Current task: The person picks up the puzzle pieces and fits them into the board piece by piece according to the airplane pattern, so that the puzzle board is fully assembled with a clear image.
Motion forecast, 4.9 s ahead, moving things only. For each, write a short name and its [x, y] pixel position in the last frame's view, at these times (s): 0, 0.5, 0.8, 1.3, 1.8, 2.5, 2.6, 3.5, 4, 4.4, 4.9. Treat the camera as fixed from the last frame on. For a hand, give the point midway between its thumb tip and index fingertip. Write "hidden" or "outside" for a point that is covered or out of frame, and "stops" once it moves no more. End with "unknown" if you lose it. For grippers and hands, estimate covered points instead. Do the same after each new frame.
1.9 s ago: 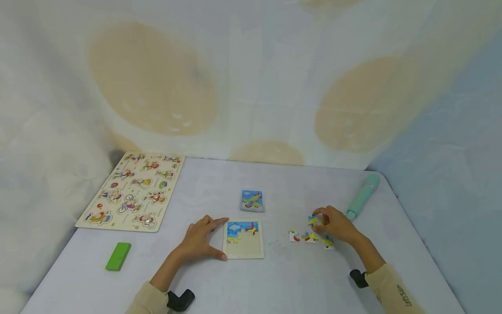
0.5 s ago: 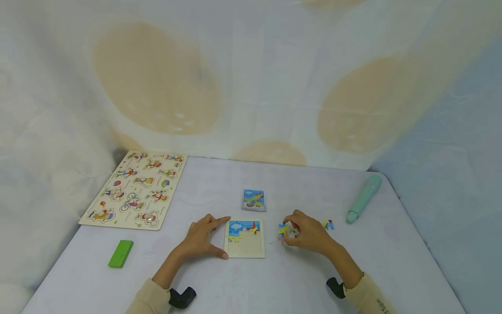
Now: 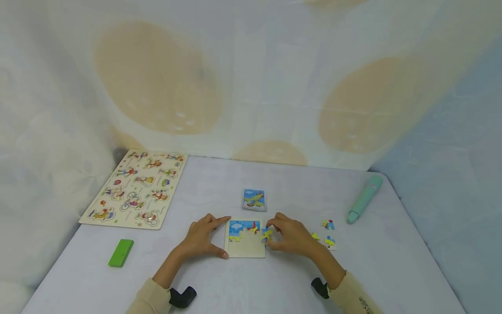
jigsaw piece with yellow fuselage and blue sky: [266, 234] [252, 234] [246, 236] stops
right hand: [267, 237] [252, 238] [248, 237] [245, 239] [246, 246] [275, 230] [285, 229] [330, 226] [331, 226] [330, 226] [321, 226]

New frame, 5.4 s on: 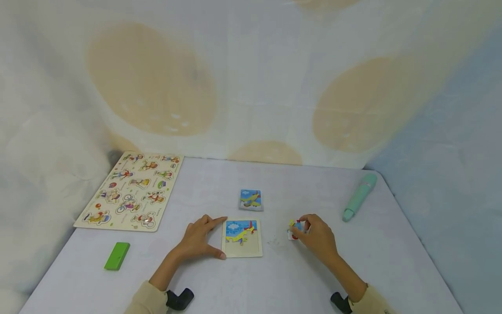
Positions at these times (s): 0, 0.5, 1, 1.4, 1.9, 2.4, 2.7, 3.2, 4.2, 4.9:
blue jigsaw piece with red tail tip: [298, 225] [273, 230] [254, 235] stops
right hand: [297, 226] [271, 231] [255, 236] [252, 238] [247, 243] [247, 249] [249, 251] [282, 235] [292, 232] [292, 234]

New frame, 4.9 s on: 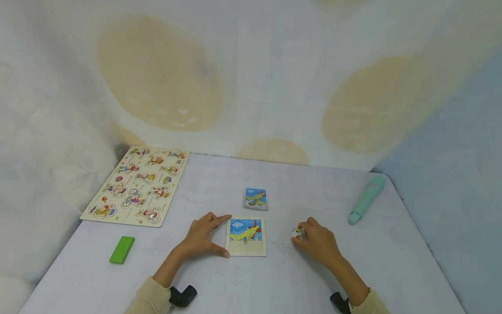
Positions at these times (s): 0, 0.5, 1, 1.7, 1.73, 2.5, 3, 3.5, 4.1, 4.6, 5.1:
white jigsaw piece with red airplane nose: [297, 233] [285, 237] [266, 241] [238, 244] stops
right hand: [297, 235] [283, 240] [263, 244] [238, 244] [237, 244] [235, 257] [238, 257] [270, 246] [304, 242] [315, 238] [315, 238]

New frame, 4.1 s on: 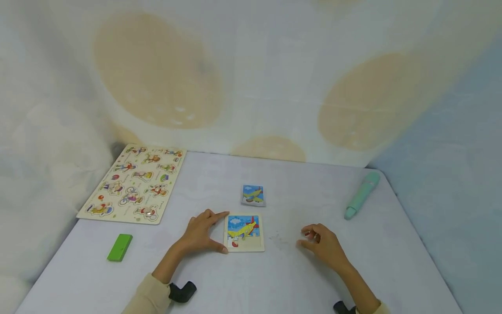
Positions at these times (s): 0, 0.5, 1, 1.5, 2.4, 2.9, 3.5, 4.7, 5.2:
yellow, red and white jigsaw piece: [311, 234] [312, 233] [311, 231] [310, 231] [279, 235] [251, 238] [244, 240] stops
right hand: [300, 237] [312, 233] [312, 234] [311, 234] [279, 237] [251, 241] [246, 241] [250, 244] [293, 235]

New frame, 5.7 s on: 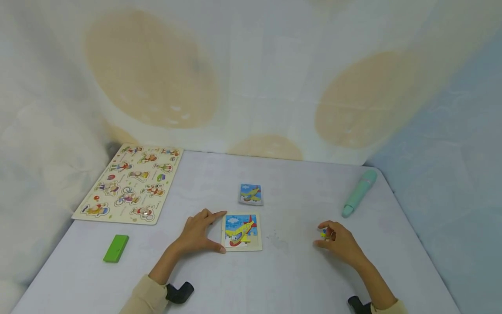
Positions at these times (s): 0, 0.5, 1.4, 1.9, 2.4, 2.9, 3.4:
white and blue jigsaw piece with yellow wing tip: [325, 235] [326, 236] [327, 235] [319, 235] [286, 240] [264, 239] [252, 240]
right hand: [317, 235] [327, 237] [328, 238] [320, 238] [287, 242] [267, 243] [255, 241]

